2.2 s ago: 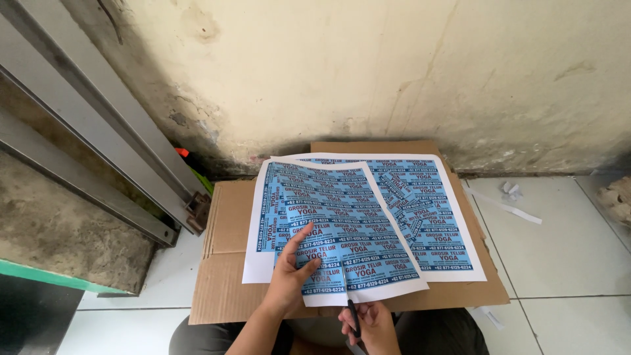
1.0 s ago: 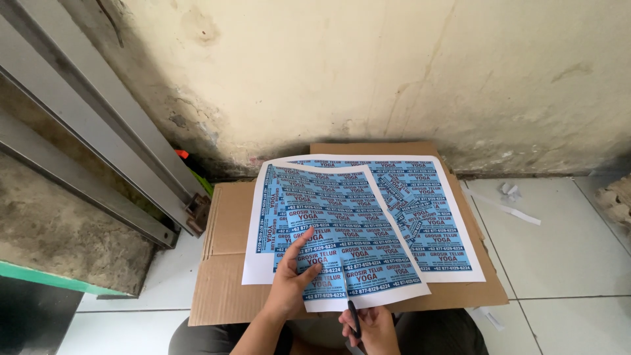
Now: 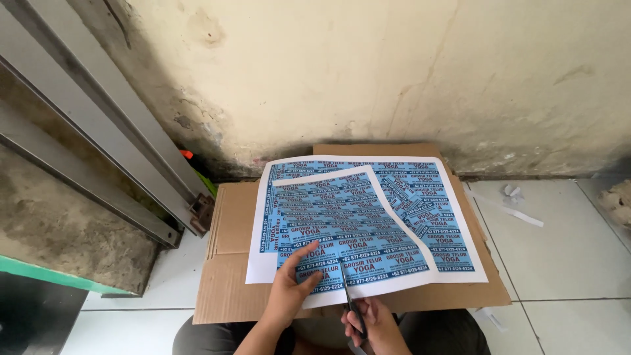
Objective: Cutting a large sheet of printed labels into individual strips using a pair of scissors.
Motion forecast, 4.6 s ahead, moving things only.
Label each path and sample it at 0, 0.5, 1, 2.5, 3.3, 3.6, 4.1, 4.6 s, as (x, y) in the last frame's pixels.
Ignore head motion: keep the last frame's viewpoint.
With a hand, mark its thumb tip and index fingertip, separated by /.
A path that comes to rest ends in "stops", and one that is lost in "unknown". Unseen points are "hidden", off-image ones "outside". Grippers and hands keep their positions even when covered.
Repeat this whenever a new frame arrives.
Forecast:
black-handled scissors: (353, 310) (387, 340) (372, 273) (368, 271) stops
trimmed sheet of blue printed labels: (345, 232) (326, 230) (327, 231) (339, 235) stops
left hand: (320, 279)/(318, 245) (307, 274)/(308, 243) (304, 277)/(311, 245) (308, 278)/(315, 245) (312, 283)/(316, 247) stops
right hand: (349, 313)/(348, 296) outside/(390, 342) (380, 277)/(366, 271) (369, 275)/(358, 270) (371, 276)/(360, 272) (368, 280)/(358, 272) (366, 284)/(358, 275) (368, 278)/(358, 273)

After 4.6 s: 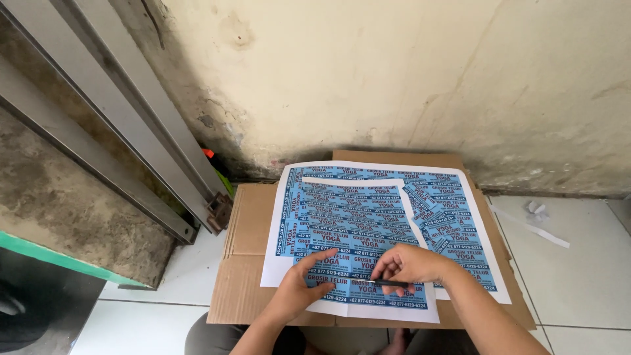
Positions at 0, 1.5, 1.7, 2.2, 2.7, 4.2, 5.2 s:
black-handled scissors: (383, 283) (380, 283) (380, 284) (379, 283) (379, 282) (372, 283) (364, 285)
left hand: (331, 290)/(336, 253) (332, 292)/(334, 257) (327, 292)/(329, 268) (327, 292)/(330, 263) (328, 292)/(331, 263) (332, 294)/(334, 265) (334, 295)/(336, 266)
right hand: (384, 288)/(373, 281) (381, 288)/(370, 282) (378, 291)/(371, 283) (378, 288)/(369, 282) (377, 290)/(369, 283) (375, 288)/(366, 284) (370, 291)/(361, 285)

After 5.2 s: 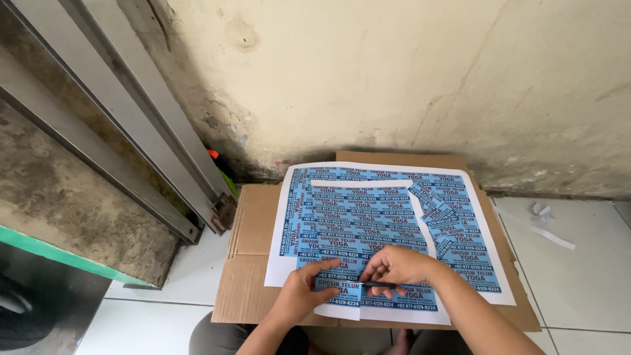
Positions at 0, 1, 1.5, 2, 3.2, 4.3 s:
black-handled scissors: (367, 284) (364, 284) (364, 285) (387, 278) (370, 252) (482, 295)
single blue label with white edge: hidden (338, 301) (339, 306) (317, 325) (341, 282) (348, 268)
left hand: (336, 295)/(339, 265) (338, 298)/(340, 265) (338, 304)/(340, 263) (313, 319)/(308, 250) (339, 292)/(341, 284) (348, 279)/(351, 262)
right hand: (372, 290)/(364, 284) (369, 291)/(363, 285) (369, 292)/(363, 285) (390, 288)/(382, 266) (362, 272)/(363, 244) (473, 309)/(463, 289)

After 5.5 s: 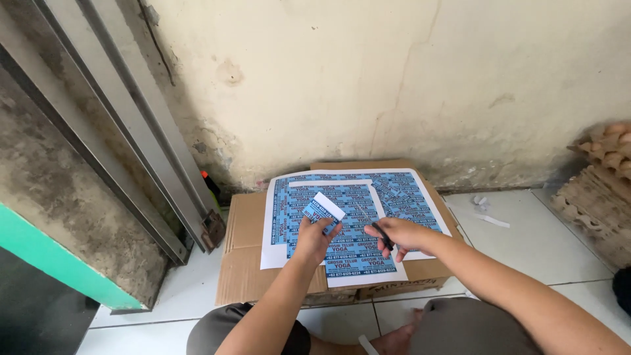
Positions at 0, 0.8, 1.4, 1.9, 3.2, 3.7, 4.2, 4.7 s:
black-handled scissors: (378, 230) (369, 240) (382, 225) (375, 226) (398, 236) (394, 230) (390, 227) (389, 226)
single blue label with white edge: (323, 212) (325, 209) (328, 210) (333, 209) (365, 206) (365, 201) (364, 197) (365, 196)
left hand: (327, 220)/(323, 211) (332, 216)/(325, 209) (333, 216)/(329, 210) (341, 216)/(331, 211) (373, 218)/(363, 206) (374, 214)/(359, 201) (372, 209)/(363, 199) (373, 209)/(364, 192)
right hand: (366, 228)/(374, 239) (352, 239)/(368, 255) (367, 228)/(380, 239) (365, 227)/(375, 239) (392, 235)/(384, 238) (388, 231)/(379, 233) (385, 226)/(374, 230) (385, 227)/(374, 227)

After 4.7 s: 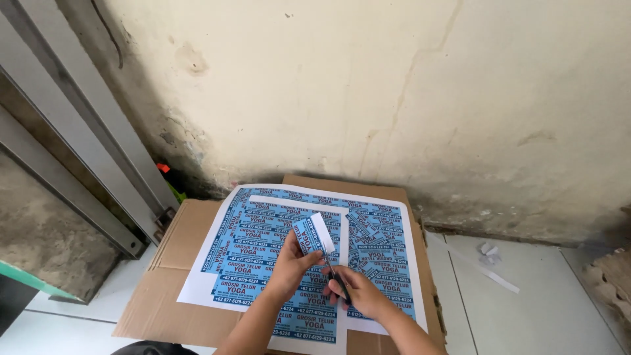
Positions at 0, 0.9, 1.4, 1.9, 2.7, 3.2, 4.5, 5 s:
left hand: (319, 256)/(315, 231) (321, 252)/(315, 230) (322, 253)/(318, 229) (321, 255)/(317, 231) (322, 251)/(321, 238) (316, 250)/(318, 239) (320, 253)/(321, 240) (320, 253)/(320, 244)

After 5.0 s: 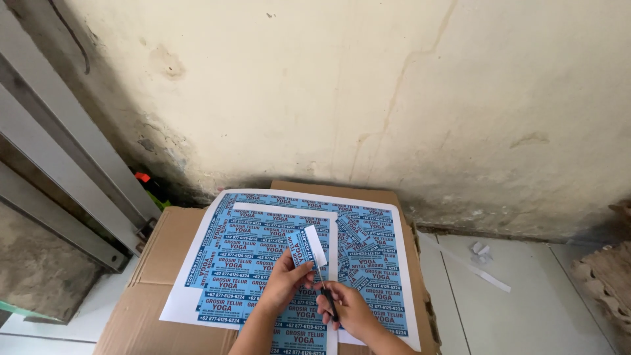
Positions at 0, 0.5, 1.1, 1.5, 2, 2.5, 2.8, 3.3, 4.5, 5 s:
black-handled scissors: (326, 294) (325, 294) (332, 302) (332, 300) (332, 301) (332, 302) (330, 303) (335, 304) (341, 300) (340, 300)
single blue label with white edge: (306, 248) (304, 249) (311, 255) (311, 255) (311, 256) (311, 255) (310, 255) (313, 255) (325, 251) (323, 253)
left hand: (310, 266)/(310, 256) (309, 266)/(308, 257) (315, 272)/(315, 262) (315, 273)/(314, 264) (315, 274)/(314, 263) (315, 273)/(314, 263) (315, 273)/(314, 263) (318, 274)/(317, 264) (324, 265)/(314, 238) (321, 264)/(320, 243)
right hand: (317, 296)/(315, 291) (316, 297)/(313, 291) (326, 304)/(326, 294) (326, 300)/(328, 295) (325, 302)/(327, 297) (328, 305)/(326, 295) (325, 309)/(329, 295) (329, 305)/(334, 298) (335, 301)/(341, 296) (332, 301)/(339, 296)

